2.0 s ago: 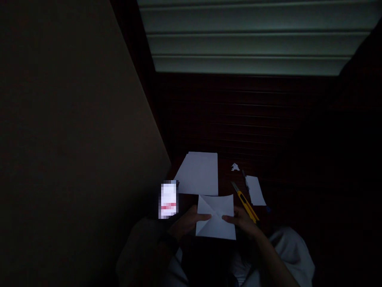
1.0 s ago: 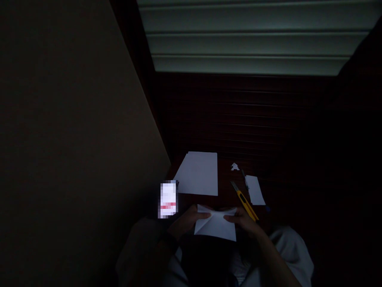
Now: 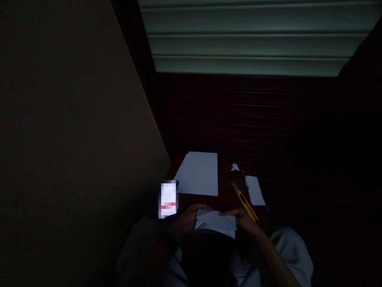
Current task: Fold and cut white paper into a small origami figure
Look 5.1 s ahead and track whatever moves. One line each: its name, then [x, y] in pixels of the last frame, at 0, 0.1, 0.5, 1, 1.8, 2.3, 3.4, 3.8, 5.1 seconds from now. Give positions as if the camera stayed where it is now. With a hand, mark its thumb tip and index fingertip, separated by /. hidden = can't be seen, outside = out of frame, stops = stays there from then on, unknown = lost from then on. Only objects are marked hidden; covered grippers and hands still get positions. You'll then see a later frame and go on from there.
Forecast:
creased white paper square: [216, 222] [216, 222] [218, 210] [215, 216] [227, 232] [228, 235] [229, 237] stops
left hand: [206, 213]/[210, 209] [206, 213]/[210, 210] [198, 197]/[206, 197] [205, 198]/[202, 195] [220, 205]/[218, 199] stops
right hand: [227, 217]/[223, 214] [227, 217]/[223, 214] [231, 211]/[227, 206] [232, 242]/[231, 210] [229, 208]/[225, 205] [230, 210]/[225, 204] [231, 211]/[227, 203] [231, 210]/[228, 202] [236, 206]/[236, 213]

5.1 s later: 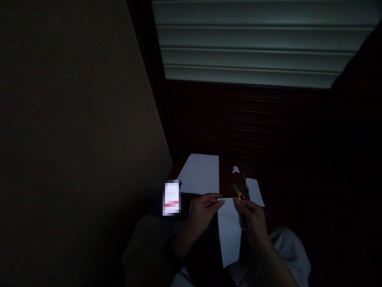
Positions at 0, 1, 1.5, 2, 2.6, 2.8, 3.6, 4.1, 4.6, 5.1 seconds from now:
creased white paper square: [229, 231] [229, 231] [229, 232] [229, 234] [228, 234] [226, 234] [225, 229] [226, 228] [227, 229] [222, 222]
left hand: [223, 201]/[222, 196] [222, 201]/[222, 198] [222, 202]/[221, 199] [223, 204]/[224, 199] [223, 205]/[224, 200] [222, 203]/[222, 200] [220, 201]/[220, 195] [219, 199]/[219, 194] [220, 201]/[219, 196] [214, 195]/[215, 191]
right hand: [237, 202]/[237, 209] [237, 201]/[234, 205] [236, 202]/[234, 204] [236, 203]/[233, 205] [235, 203]/[233, 205] [234, 204]/[231, 206] [233, 201]/[231, 205] [236, 201]/[233, 204] [235, 201]/[233, 206] [231, 207]/[231, 215]

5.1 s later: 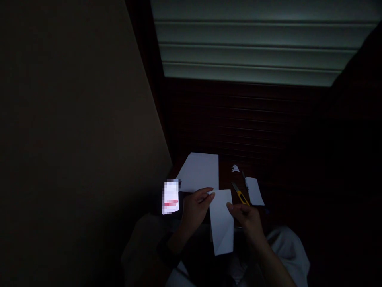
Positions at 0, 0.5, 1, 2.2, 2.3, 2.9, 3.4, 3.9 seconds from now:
creased white paper square: [221, 222] [223, 215] [224, 210] [224, 206] [223, 205] [219, 209] [218, 238] [215, 239]
left hand: [213, 194]/[214, 190] [213, 195]/[214, 191] [216, 200]/[217, 207] [219, 202]/[217, 208] [218, 201]/[217, 208] [216, 198]/[216, 203] [219, 213]/[221, 202] [219, 228]/[219, 227]
right hand: [231, 206]/[230, 214] [232, 204]/[230, 212] [233, 204]/[231, 210] [233, 203]/[231, 213] [232, 203]/[231, 211] [229, 207]/[228, 216] [225, 228]/[233, 238] [227, 230]/[232, 237]

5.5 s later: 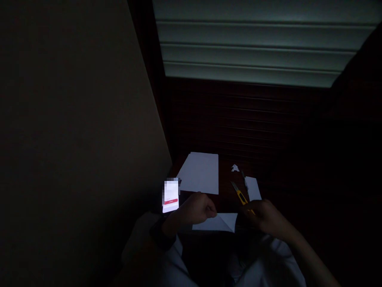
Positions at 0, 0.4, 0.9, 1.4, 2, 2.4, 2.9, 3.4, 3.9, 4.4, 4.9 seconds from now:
creased white paper square: [215, 222] [216, 223] [231, 226] [226, 228] [224, 240] [213, 226] [219, 228] [224, 224] [222, 220] [219, 220] [219, 205]
left hand: [216, 216]/[217, 218] [219, 218]/[220, 221] [208, 218]/[210, 221] [226, 221]/[226, 217] [223, 223]/[225, 226] [213, 213]/[214, 217] [221, 216]/[225, 221] [216, 217]/[218, 223] [213, 206]/[217, 204] [216, 210]/[217, 213] [213, 200]/[214, 198]

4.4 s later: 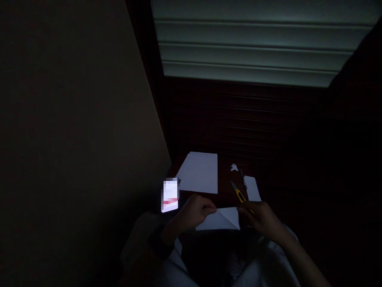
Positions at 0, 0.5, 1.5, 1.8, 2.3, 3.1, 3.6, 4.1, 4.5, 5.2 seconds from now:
creased white paper square: [218, 219] [219, 204] [223, 200] [225, 201] [221, 204] [219, 208] [220, 210] [222, 212] [221, 207] [217, 208]
left hand: [216, 209]/[217, 212] [213, 199]/[213, 198] [230, 219]/[221, 194] [230, 221]/[220, 194] [215, 202]/[217, 199] [214, 204]/[215, 205] [215, 207]/[217, 204] [217, 211]/[219, 205] [215, 204]/[218, 204] unknown
right hand: [242, 209]/[240, 214] [226, 202]/[221, 206] [231, 205]/[225, 211] [229, 205]/[224, 210] [233, 204]/[231, 209] [231, 209]/[228, 205] [231, 212]/[227, 210] [232, 215]/[228, 212] [233, 207]/[227, 205] [225, 214]/[223, 208]

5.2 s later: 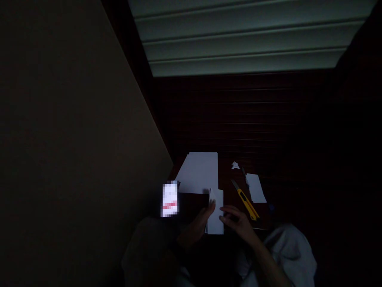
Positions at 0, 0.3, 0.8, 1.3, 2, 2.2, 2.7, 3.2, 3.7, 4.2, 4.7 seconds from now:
creased white paper square: [215, 211] [217, 214] [221, 214] [221, 220] [218, 219] [217, 213] [219, 222] [221, 220] [221, 222] [221, 234] [219, 236]
right hand: [224, 218]/[222, 211] [229, 212]/[227, 212] [232, 210]/[231, 216] [234, 209]/[233, 213] [236, 205]/[234, 206] [230, 211]/[228, 211] [227, 216]/[228, 223] [228, 214]/[227, 217] [228, 215]/[227, 217] [227, 223]/[226, 227] [228, 228]/[226, 229]

